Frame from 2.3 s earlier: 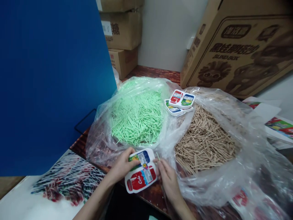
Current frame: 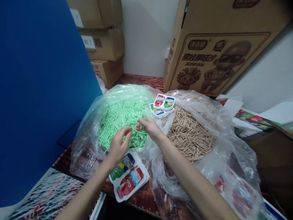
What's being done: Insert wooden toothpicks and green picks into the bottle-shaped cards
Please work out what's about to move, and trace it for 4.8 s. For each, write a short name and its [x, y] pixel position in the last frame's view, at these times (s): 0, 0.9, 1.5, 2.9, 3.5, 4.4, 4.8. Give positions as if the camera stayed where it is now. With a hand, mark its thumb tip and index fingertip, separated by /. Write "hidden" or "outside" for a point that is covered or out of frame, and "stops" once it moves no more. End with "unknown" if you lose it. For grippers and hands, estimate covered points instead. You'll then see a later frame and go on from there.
red and green bottle-shaped card: [127, 176] [128, 174] [128, 175] [128, 175] [129, 172] [129, 167] [129, 167]
bunch of green picks: [141, 124] [152, 168] [154, 167] [157, 161] [154, 168] stops
left hand: [131, 133]/[133, 131] [120, 161]/[119, 165] [108, 156]/[101, 147] [117, 152]/[118, 149] [122, 158]/[120, 162] [123, 157]/[122, 161] [122, 157]/[122, 155]
right hand: [137, 117]/[140, 120] [148, 167]/[144, 168] [150, 165]/[146, 167] [153, 161]/[150, 163] [150, 167]/[146, 169] stops

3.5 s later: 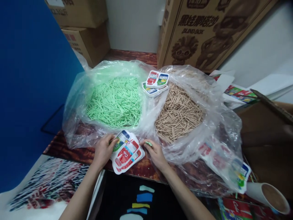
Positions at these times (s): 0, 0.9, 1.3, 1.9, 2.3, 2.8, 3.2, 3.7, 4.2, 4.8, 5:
red and green bottle-shaped card: [125, 150] [125, 147] [125, 146] [123, 149] [125, 151] [132, 156] [140, 157] [143, 148] [145, 158] [147, 158] [149, 160]
bunch of green picks: [149, 144] [148, 144] [148, 145] [147, 145] [148, 145] [154, 135] [148, 130] [141, 135] [139, 149] [146, 149] [148, 151]
left hand: [117, 139]/[115, 143] [117, 138]/[117, 142] [117, 138]/[117, 137] [118, 138]/[120, 140] [120, 141]/[123, 141] [127, 145]/[131, 148] [137, 143]/[139, 150] [139, 138]/[142, 136] [146, 155]/[145, 145] [155, 155]/[151, 155] [159, 156]/[160, 153]
right hand: [144, 144]/[141, 146] [144, 144]/[139, 145] [144, 144]/[140, 146] [144, 144]/[140, 146] [144, 144]/[140, 146] [151, 132]/[148, 133] [145, 126]/[143, 128] [146, 139]/[141, 135] [153, 146]/[152, 149] [157, 145]/[156, 149] [170, 152]/[168, 151]

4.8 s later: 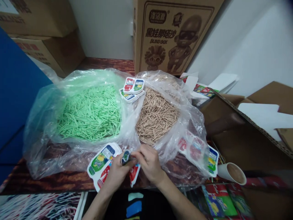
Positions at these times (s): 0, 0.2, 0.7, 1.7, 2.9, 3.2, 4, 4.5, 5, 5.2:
red and green bottle-shaped card: [130, 166] [133, 167] [140, 169] [134, 168] [140, 165] [138, 171] [114, 159] [113, 157] [113, 157] [115, 155]
bunch of green picks: [125, 158] [129, 160] [138, 160] [130, 161] [135, 156] [133, 163] [107, 154] [107, 151] [105, 152] [107, 151]
bunch of wooden toothpicks: hidden hidden hidden hidden [165, 127] [148, 143] [145, 147] [142, 147] [154, 140] [164, 137]
left hand: [136, 161]/[132, 162] [139, 162]/[141, 159] [145, 164]/[145, 153] [140, 164]/[140, 165] [146, 160]/[143, 162] [143, 168]/[143, 166] [120, 152]/[119, 148] [119, 150]/[117, 150] [118, 153]/[114, 152] [119, 152]/[113, 155]
right hand: [135, 151]/[135, 156] [151, 154]/[150, 153] [166, 137]/[160, 135] [156, 137]/[156, 127] [165, 123]/[165, 124] [147, 141]/[145, 142] [145, 147]/[141, 148] [143, 147]/[138, 147] [154, 137]/[151, 138] [162, 133]/[163, 139]

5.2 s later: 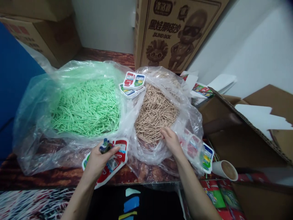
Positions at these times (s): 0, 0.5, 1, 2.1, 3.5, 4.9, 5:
red and green bottle-shaped card: [114, 152] [114, 154] [118, 153] [120, 153] [112, 153] [129, 156] [129, 155]
bunch of green picks: [106, 147] [107, 150] [109, 151] [111, 150] [103, 152] [121, 151] [121, 150]
bunch of wooden toothpicks: [163, 134] [161, 132] hidden [144, 144] [145, 145] [143, 131] [142, 132]
left hand: [118, 148]/[112, 151] [118, 149]/[115, 153] [119, 152]/[118, 152] [122, 152]/[120, 153] [114, 151]/[113, 151] [132, 152]/[131, 154] [131, 151]/[130, 153]
right hand: [162, 130]/[163, 136] [159, 130]/[160, 133] [153, 144]/[150, 145] [144, 143]/[141, 145] [143, 145]/[140, 147] [145, 125]/[144, 125] [141, 126]/[141, 127]

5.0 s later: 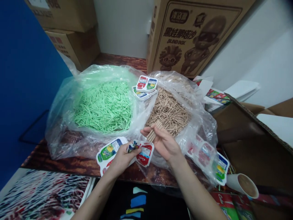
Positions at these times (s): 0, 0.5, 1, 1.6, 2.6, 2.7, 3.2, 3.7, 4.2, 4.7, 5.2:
red and green bottle-shaped card: [140, 153] [136, 143] [126, 147] [86, 147] [78, 148] stops
bunch of green picks: [133, 147] [130, 143] [103, 142] [79, 141] [71, 145] [70, 145] [72, 145] stops
bunch of wooden toothpicks: [154, 131] [145, 135] [114, 138] [88, 140] hidden hidden [87, 142] stops
bunch of green picks: hidden hidden hidden hidden hidden hidden hidden [118, 101] [131, 135] [139, 121] [124, 100]
left hand: [142, 150]/[140, 151] [136, 141]/[139, 139] [127, 146]/[132, 146] [82, 138]/[82, 137] [81, 137]/[83, 132] [85, 136]/[87, 133] [88, 142]/[92, 138] [99, 141]/[102, 138] [130, 129]/[127, 115] [122, 136]/[122, 130] [114, 142]/[117, 138]
right hand: [154, 126]/[153, 128] [150, 134]/[147, 125] [134, 148]/[130, 150] [117, 145]/[116, 149] [108, 97]/[109, 96] [106, 96]/[105, 95] [98, 113]/[98, 111] [114, 100]/[116, 102] [124, 137]/[126, 138] [134, 125]/[136, 128] [121, 105]/[121, 109]

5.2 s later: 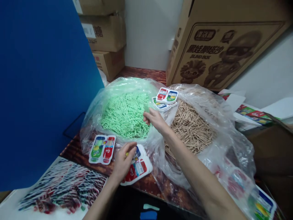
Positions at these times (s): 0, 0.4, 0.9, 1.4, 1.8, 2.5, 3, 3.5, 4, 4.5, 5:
red and green bottle-shaped card: [135, 164] [135, 164] [132, 161] [130, 160] [131, 162] [131, 162] [136, 164] [138, 164] [140, 159] [145, 160] [150, 161]
bunch of green picks: [147, 111] [153, 152] [155, 156] [154, 158] [154, 158] [153, 158] [158, 137] [144, 137] [137, 143] [140, 151] [144, 153]
left hand: [135, 148]/[138, 145] [134, 152]/[136, 152] [144, 173]/[147, 156] [130, 154]/[127, 146] [126, 148]/[124, 152] [127, 149]/[128, 151] [131, 149]/[135, 145] [131, 148]/[134, 146] [133, 146]/[136, 144] [136, 148]/[137, 145] [148, 155]/[147, 156]
right hand: [144, 115]/[143, 119] [149, 152]/[147, 155] [150, 157]/[147, 157] [151, 158]/[146, 158] [150, 158]/[146, 159] [150, 158]/[146, 159] [159, 133]/[158, 134] [142, 133]/[141, 136] [143, 146]/[138, 141] [146, 148]/[139, 145] [153, 151]/[148, 148]

